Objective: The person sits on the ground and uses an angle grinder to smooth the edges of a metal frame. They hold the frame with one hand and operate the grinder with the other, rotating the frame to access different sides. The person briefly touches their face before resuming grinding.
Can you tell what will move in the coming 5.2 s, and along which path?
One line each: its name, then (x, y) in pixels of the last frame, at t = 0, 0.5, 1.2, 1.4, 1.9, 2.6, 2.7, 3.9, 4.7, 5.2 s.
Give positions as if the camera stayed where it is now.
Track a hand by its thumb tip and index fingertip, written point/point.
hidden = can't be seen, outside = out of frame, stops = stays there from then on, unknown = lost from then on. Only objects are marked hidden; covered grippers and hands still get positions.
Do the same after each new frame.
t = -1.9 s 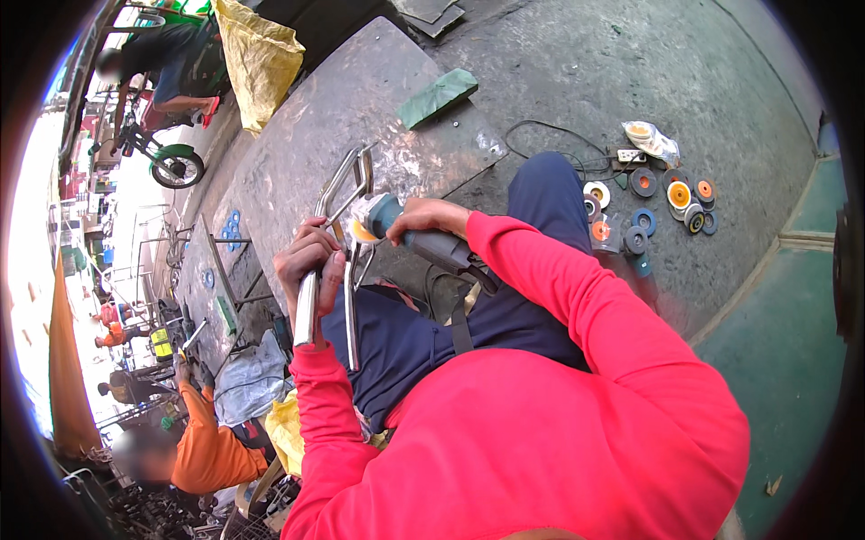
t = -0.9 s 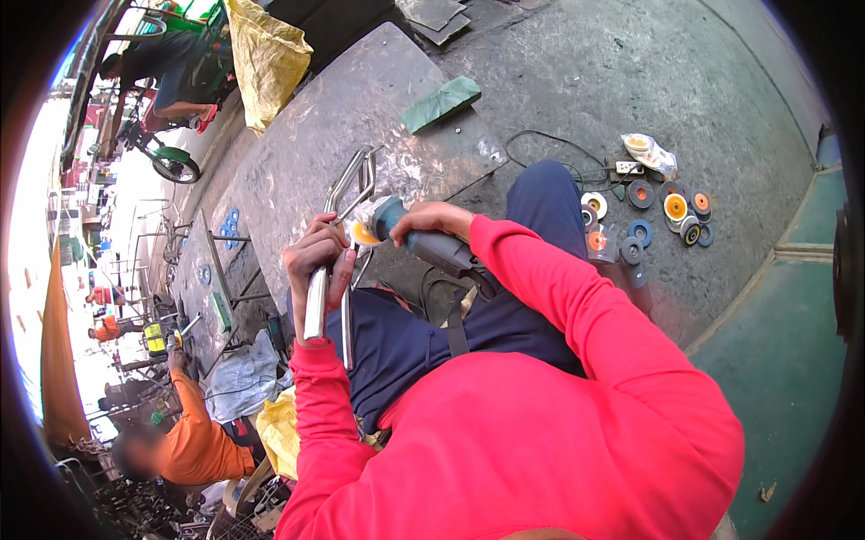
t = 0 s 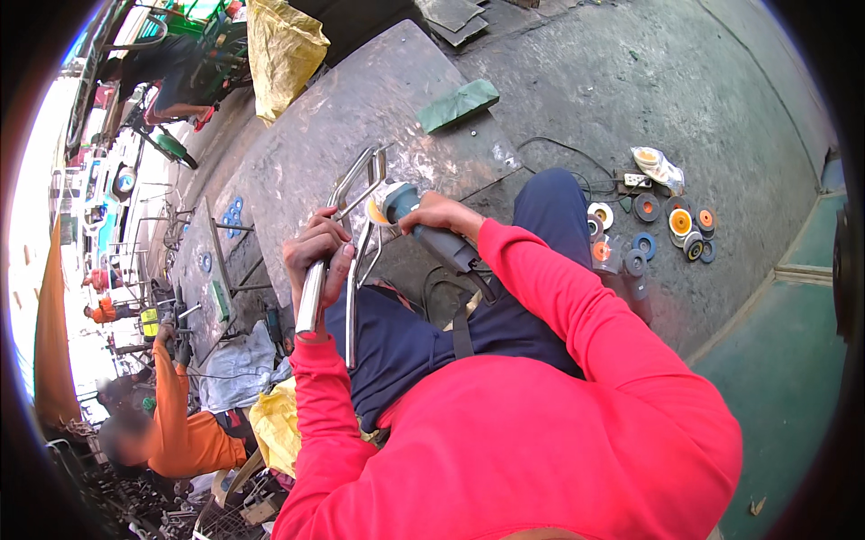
chrome tubular metal frame: (349, 221) (343, 221) (333, 243) (338, 252) (327, 249) (333, 253) (334, 253) (319, 258) (332, 264) (324, 267)
teal and black angle grinder: (428, 229) (428, 235) (439, 238) (441, 237) (440, 233) (456, 215) (456, 216) (435, 233) (438, 238) (430, 248)
left hand: (352, 246)/(335, 261) (341, 245)/(329, 260) (356, 242)/(347, 250) (357, 236)/(351, 247) (348, 233)/(340, 241) (351, 241)/(345, 246) (353, 241)/(349, 246) (339, 238)/(334, 246) (348, 247)/(341, 254) (343, 245)/(336, 255)
right hand: (402, 230)/(414, 228) (402, 237)/(414, 237) (412, 234)/(420, 236) (415, 233)/(422, 233) (417, 230)/(425, 231) (434, 212)/(442, 213) (433, 215)/(442, 214) (415, 235)/(423, 229) (414, 245)/(424, 233) (405, 256)/(420, 244)

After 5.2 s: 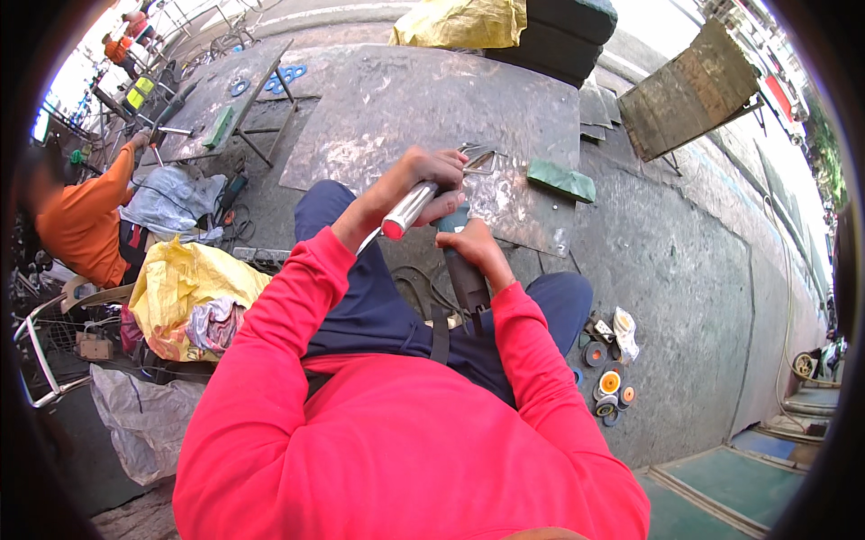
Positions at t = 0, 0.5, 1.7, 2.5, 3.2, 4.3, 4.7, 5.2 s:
chrome tubular metal frame: (422, 196) (415, 191) (405, 179) (398, 172) (395, 177) (395, 187) (403, 193) (394, 186)
teal and black angle grinder: (459, 254) (454, 253) (437, 253) (410, 268) (438, 250) (451, 240) (442, 248) (441, 234)
left hand: (457, 197)/(443, 198) (456, 189)/(446, 192) (443, 175)/(427, 175) (436, 162)/(421, 167) (435, 174)/(426, 175) (433, 180)/(425, 185) (439, 188)/(428, 192) (433, 178)/(420, 185)
right hand: (439, 243)/(451, 243) (435, 241)/(449, 245) (416, 245)/(433, 248) (389, 264)/(408, 261) (419, 244)/(430, 246) (431, 229)/(448, 235) (418, 234)/(435, 236) (421, 224)/(438, 228)

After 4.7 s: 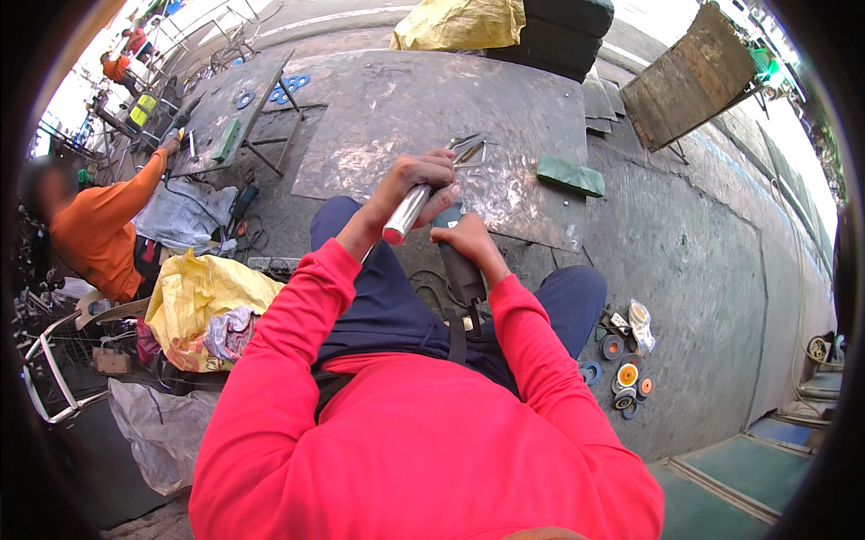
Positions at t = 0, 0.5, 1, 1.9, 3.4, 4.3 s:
chrome tubular metal frame: (418, 197) (409, 191) (408, 185) (395, 170) (412, 161) (403, 161)
teal and black angle grinder: (457, 248) (455, 234) (454, 231) (502, 235) (472, 241) (455, 243)
left hand: (453, 191)/(443, 195) (446, 181)/(434, 189) (418, 156)/(411, 165) (340, 114)/(352, 128) (460, 62)/(447, 73) (439, 64)/(428, 76)
right hand: (433, 236)/(450, 237) (435, 226)/(452, 229) (435, 230)/(452, 232) (487, 228)/(497, 236) (457, 238)/(473, 239) (436, 246)/(454, 241)

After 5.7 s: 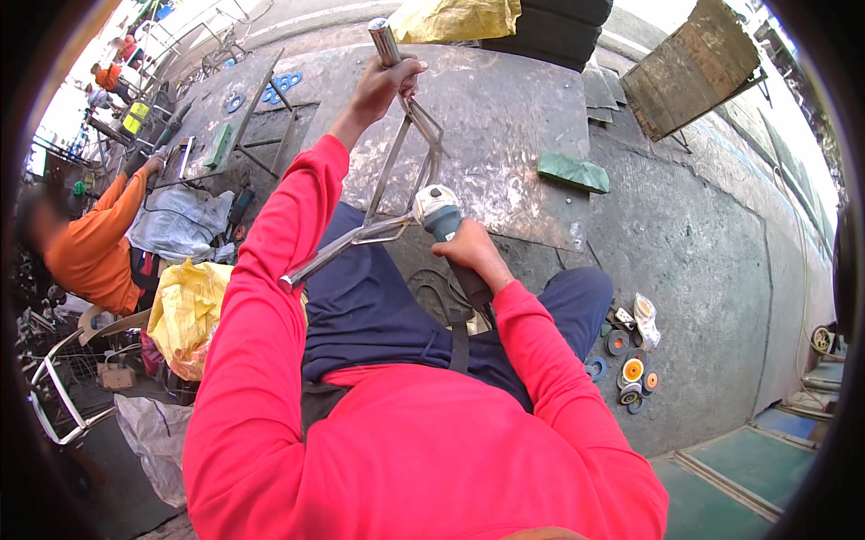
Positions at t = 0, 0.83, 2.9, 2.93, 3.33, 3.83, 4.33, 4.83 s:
chrome tubular metal frame: (391, 169) (395, 170) (401, 167) (403, 168) (402, 166) (385, 167) (345, 215) (344, 230)
teal and black angle grinder: (456, 243) (460, 224) (457, 231) (459, 229) (460, 232) (475, 232) (518, 227) (524, 228)
left hand: (423, 64)/(407, 80) (446, 68)/(434, 80) (457, 75)/(440, 88) (459, 76)/(443, 88) (463, 80)/(451, 88) (409, 62)/(396, 76) (257, 149)/(255, 170) (246, 188)/(249, 203)
right hand: (438, 248)/(459, 243) (445, 230)/(465, 223) (441, 241)/(462, 232) (441, 238)/(463, 229) (445, 243)/(467, 234) (460, 237)/(482, 231) (502, 224)/(518, 230) (509, 221)/(520, 230)

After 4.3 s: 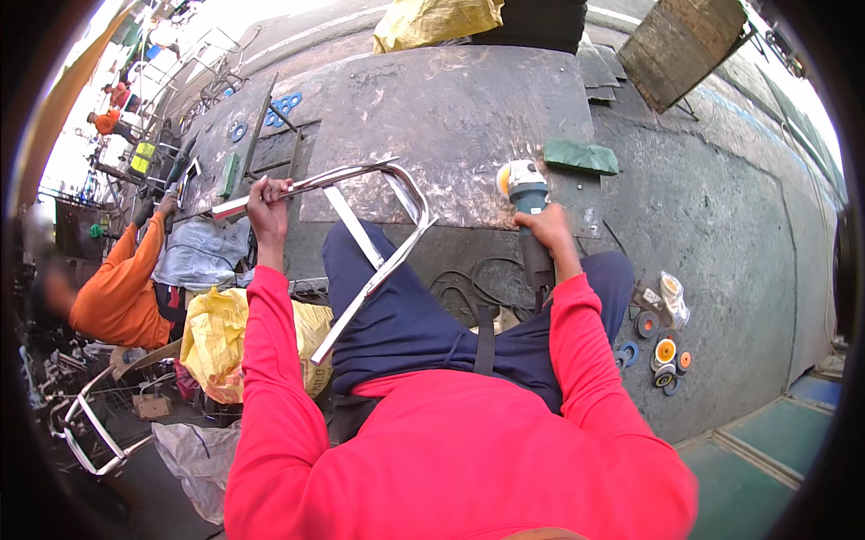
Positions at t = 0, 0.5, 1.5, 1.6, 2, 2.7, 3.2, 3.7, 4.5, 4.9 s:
chrome tubular metal frame: (358, 229) (361, 243) (382, 234) (383, 233) (385, 212) (392, 181) (396, 178) (394, 192) (405, 189) (405, 192)
teal and black angle grinder: (532, 220) (538, 221) (529, 223) (529, 223) (503, 238) (466, 272) (462, 271) (512, 232) (538, 217) (538, 214)
left hand: (264, 177)/(264, 198) (259, 215)/(264, 229) (267, 246)/(274, 249) (269, 243)/(274, 248) (269, 192)/(255, 198) (304, 111)/(277, 110) (309, 122)/(284, 117) (294, 168)/(285, 160) (344, 167)/(303, 175) (352, 171)/(336, 179)
right hand: (515, 219)/(533, 223) (522, 215)/(534, 223) (514, 220)/(524, 223) (512, 221)/(523, 223) (488, 248)/(499, 235) (457, 289)/(465, 265) (454, 289)/(464, 265) (494, 240)/(501, 229) (526, 216)/(533, 217) (527, 214)/(532, 217)

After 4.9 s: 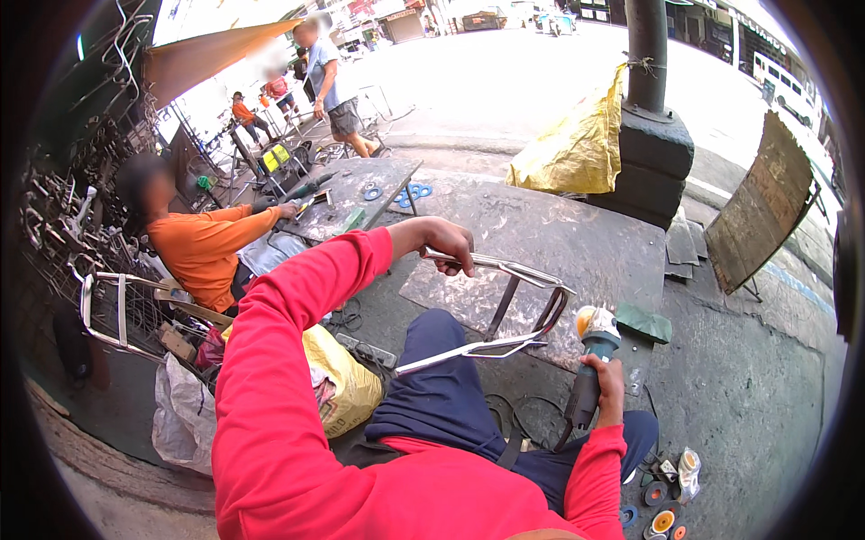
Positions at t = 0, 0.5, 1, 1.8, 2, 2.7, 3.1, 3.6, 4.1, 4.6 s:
chrome tubular metal frame: (503, 305) (471, 247) (489, 251) (496, 264) stops
left hand: (470, 273)/(456, 273) (472, 239)/(466, 240) (506, 302)/(500, 297) (568, 385)/(569, 406) (572, 393)/(576, 414) (567, 398)/(572, 416) stops

